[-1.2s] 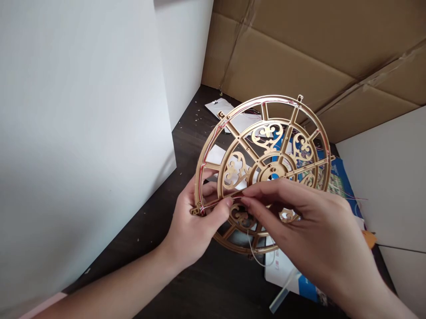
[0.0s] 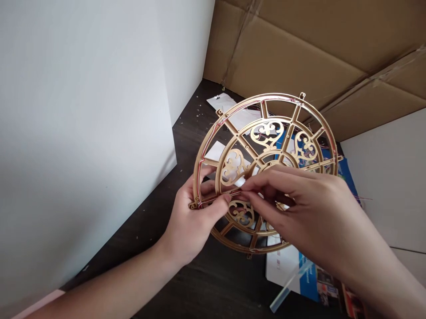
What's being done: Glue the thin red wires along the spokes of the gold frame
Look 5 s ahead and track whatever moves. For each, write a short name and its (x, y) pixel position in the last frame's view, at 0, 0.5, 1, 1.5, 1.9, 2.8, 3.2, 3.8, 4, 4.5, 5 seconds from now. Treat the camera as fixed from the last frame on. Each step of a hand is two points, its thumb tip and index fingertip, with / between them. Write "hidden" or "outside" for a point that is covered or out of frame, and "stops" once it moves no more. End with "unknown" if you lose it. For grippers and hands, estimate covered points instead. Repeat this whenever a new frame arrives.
gold wheel frame with thin wires: (269, 173) (270, 177) (273, 179) (271, 181) (268, 183) (263, 186) (265, 184) (264, 187) stops
left hand: (240, 190)/(230, 171) (239, 191)/(230, 174) (237, 197)/(224, 181) (236, 199)/(225, 183) (235, 202)/(224, 184) (233, 202)/(225, 183) (239, 203)/(227, 185) (235, 204)/(227, 185) stops
right hand: (250, 189)/(245, 193) (250, 192)/(245, 201) (248, 192)/(240, 196) (247, 197)/(238, 198) (246, 199)/(239, 198) (244, 201)/(238, 197) (244, 200)/(239, 197) (242, 200)/(237, 198) (241, 200)/(238, 197) (245, 193)/(242, 196) (242, 189)/(246, 193)

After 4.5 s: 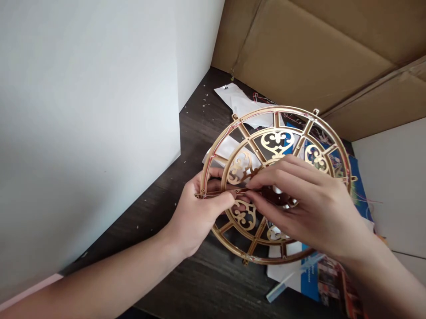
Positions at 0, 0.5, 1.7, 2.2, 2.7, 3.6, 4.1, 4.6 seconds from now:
gold wheel frame with thin wires: (276, 183) (276, 184) (273, 184) (270, 187) (271, 185) (271, 187) stops
left hand: (241, 196)/(233, 180) (243, 195)/(234, 181) (241, 191)/(232, 177) (240, 187)/(233, 176) (240, 189)/(232, 176) (239, 186)/(233, 175) (240, 188)/(233, 177) (241, 189)/(232, 177)
right hand: (253, 188)/(250, 191) (250, 184)/(255, 188) (252, 197)/(250, 191) (263, 191)/(250, 190) (266, 195)/(258, 189) (255, 181)/(260, 186) (254, 181)/(256, 186) (258, 179)/(256, 184)

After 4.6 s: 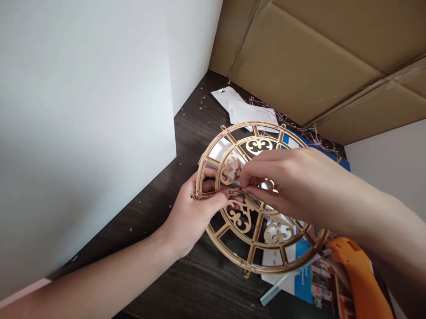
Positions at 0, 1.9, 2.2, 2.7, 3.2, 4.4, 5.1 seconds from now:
gold wheel frame with thin wires: (263, 191) (265, 196) (267, 200) (287, 201) (274, 200) (273, 207) (275, 208)
left hand: (236, 191)/(227, 179) (235, 202)/(226, 185) (237, 182)/(228, 183) (225, 167)/(230, 174) (200, 150)/(216, 166) (223, 185)/(220, 158) (227, 189)/(223, 162)

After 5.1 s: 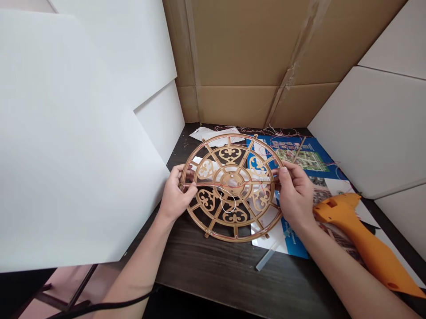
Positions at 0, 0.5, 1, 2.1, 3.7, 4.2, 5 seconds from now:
left hand: (198, 182)/(192, 169) (196, 183)/(189, 165) (204, 184)/(188, 155) (209, 186)/(200, 141) (203, 185)/(193, 145) unknown

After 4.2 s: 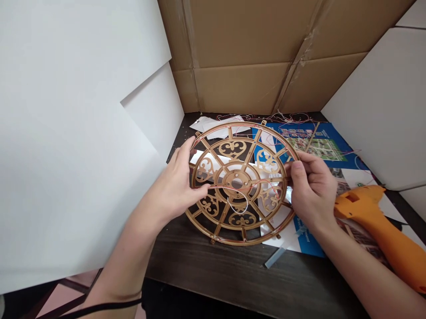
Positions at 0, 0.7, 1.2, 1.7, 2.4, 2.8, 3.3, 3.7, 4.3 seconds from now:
gold wheel frame with thin wires: (238, 183) (238, 184) (245, 178) (244, 176) (247, 172) (248, 174) (249, 174) (243, 177) (234, 172)
right hand: (292, 160)/(288, 154) (288, 159)/(283, 155) (300, 151)/(297, 150) (300, 151)/(300, 150) (303, 151)/(305, 148) (303, 154)/(304, 150) (306, 154)/(305, 150) (296, 156)/(294, 152) (322, 156)/(325, 142)

